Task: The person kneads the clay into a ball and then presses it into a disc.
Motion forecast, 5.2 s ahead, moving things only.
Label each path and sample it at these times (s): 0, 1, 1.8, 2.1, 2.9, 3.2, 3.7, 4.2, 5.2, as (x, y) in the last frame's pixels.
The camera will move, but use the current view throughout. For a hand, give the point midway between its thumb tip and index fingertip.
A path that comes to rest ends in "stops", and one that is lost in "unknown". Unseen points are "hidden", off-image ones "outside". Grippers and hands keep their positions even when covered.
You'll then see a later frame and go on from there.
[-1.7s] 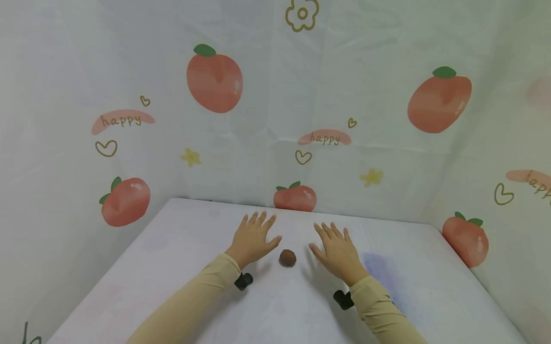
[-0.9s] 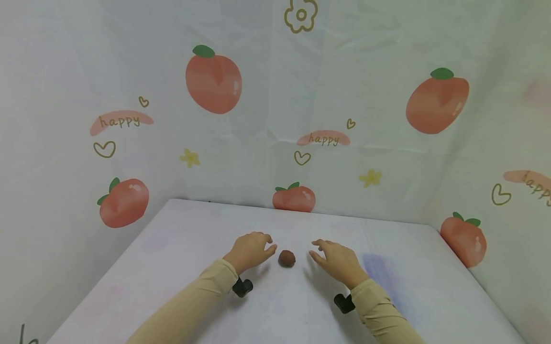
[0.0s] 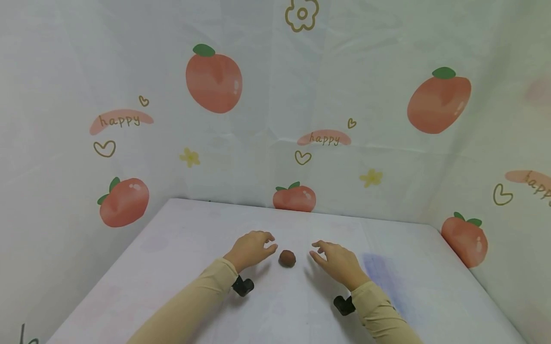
brown clay ball: (288, 258) (287, 258) (288, 258) (287, 258) (306, 245) (312, 248) (310, 245) (302, 247) (295, 259)
left hand: (273, 246) (287, 257) (287, 259) (287, 257) (303, 245) (311, 249) (315, 247) (291, 216) (288, 226)
right hand: (309, 252) (308, 251) (311, 234) (312, 233) (307, 228) (304, 227) (306, 225) (301, 221) (296, 235)

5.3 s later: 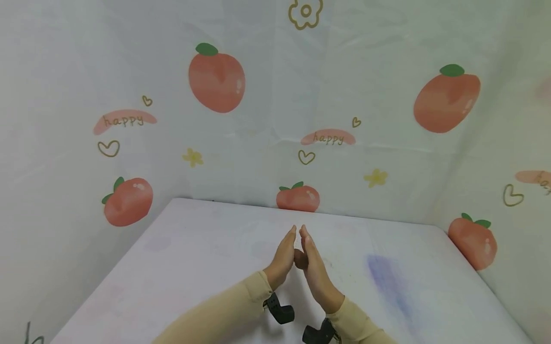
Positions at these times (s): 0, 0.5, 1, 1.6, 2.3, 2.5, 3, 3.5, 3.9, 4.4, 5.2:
brown clay ball: (300, 259) (311, 259) (308, 257) (305, 260) (313, 261) (310, 258) (300, 259) (306, 258) (308, 257) (303, 254) (307, 257)
left hand: (293, 229) (305, 241) (296, 227) (296, 227) (305, 237) (299, 228) (291, 225) (297, 235) (298, 235) (288, 220) (298, 227)
right hand: (303, 232) (317, 214) (311, 227) (310, 228) (320, 223) (315, 228) (304, 232) (317, 216) (318, 215) (308, 228) (318, 220)

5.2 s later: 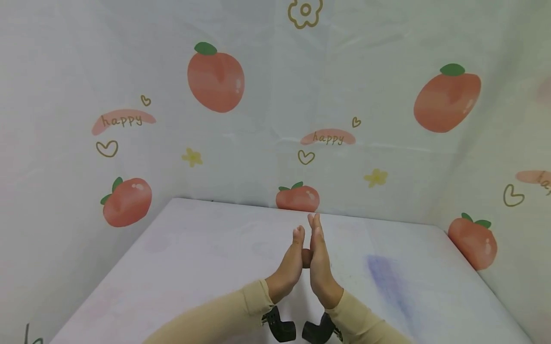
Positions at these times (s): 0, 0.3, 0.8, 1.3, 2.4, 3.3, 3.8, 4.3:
left hand: (297, 228) (301, 231) (298, 221) (294, 207) (302, 238) unknown
right hand: (317, 221) (321, 215) (318, 221) (312, 229) (322, 204) (310, 227) (325, 210) (319, 218)

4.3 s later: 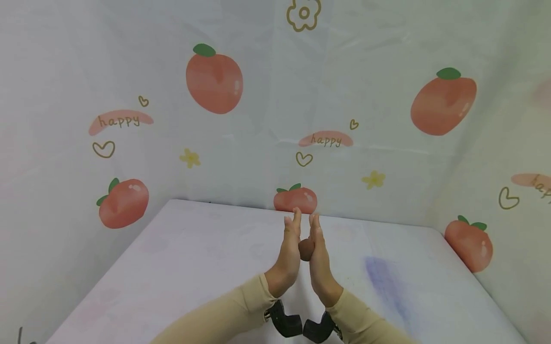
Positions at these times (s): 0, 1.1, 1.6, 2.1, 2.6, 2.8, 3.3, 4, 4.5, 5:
brown clay ball: (307, 249) (314, 255) (304, 249) (304, 252) (311, 254) (313, 253) (304, 250) (310, 258) (316, 257) (306, 254)
left hand: (292, 213) (301, 232) (290, 207) (293, 212) (302, 226) (302, 228) (292, 212) (303, 223) (303, 235) (296, 216)
right hand: (316, 220) (328, 207) (312, 222) (312, 224) (323, 211) (324, 208) (313, 220) (323, 219) (331, 210) (315, 222)

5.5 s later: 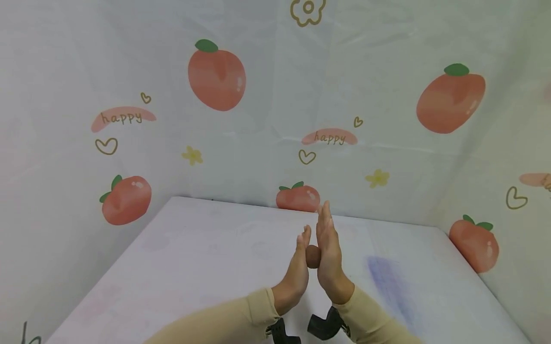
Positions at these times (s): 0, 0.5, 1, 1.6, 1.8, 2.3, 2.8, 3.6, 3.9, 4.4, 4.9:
brown clay ball: (313, 256) (313, 255) (306, 253) (305, 253) (309, 255) (318, 259) (307, 252) (310, 256) (307, 256) (302, 254) (300, 256)
left hand: (302, 230) (299, 236) (290, 214) (292, 214) (299, 221) (305, 237) (299, 217) (298, 237) (293, 229) (287, 213) (287, 214)
right hand: (327, 210) (332, 203) (310, 222) (316, 226) (324, 220) (334, 210) (313, 223) (319, 209) (314, 216) (306, 227) (304, 232)

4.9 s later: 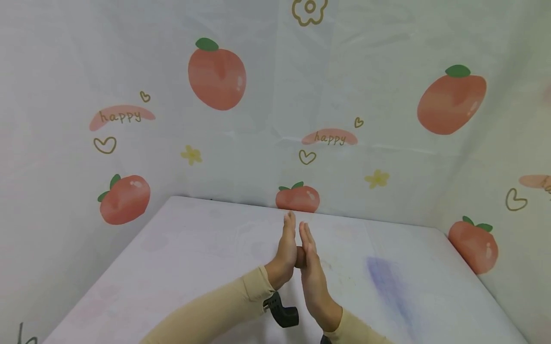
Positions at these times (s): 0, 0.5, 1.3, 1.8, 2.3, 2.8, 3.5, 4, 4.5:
left hand: (287, 214) (300, 229) (296, 220) (299, 231) (298, 223) (294, 220) (299, 232) (289, 219) (300, 231)
right hand: (304, 232) (317, 224) (319, 216) (328, 208) (311, 219) (314, 224) (319, 215) (308, 224) (327, 207)

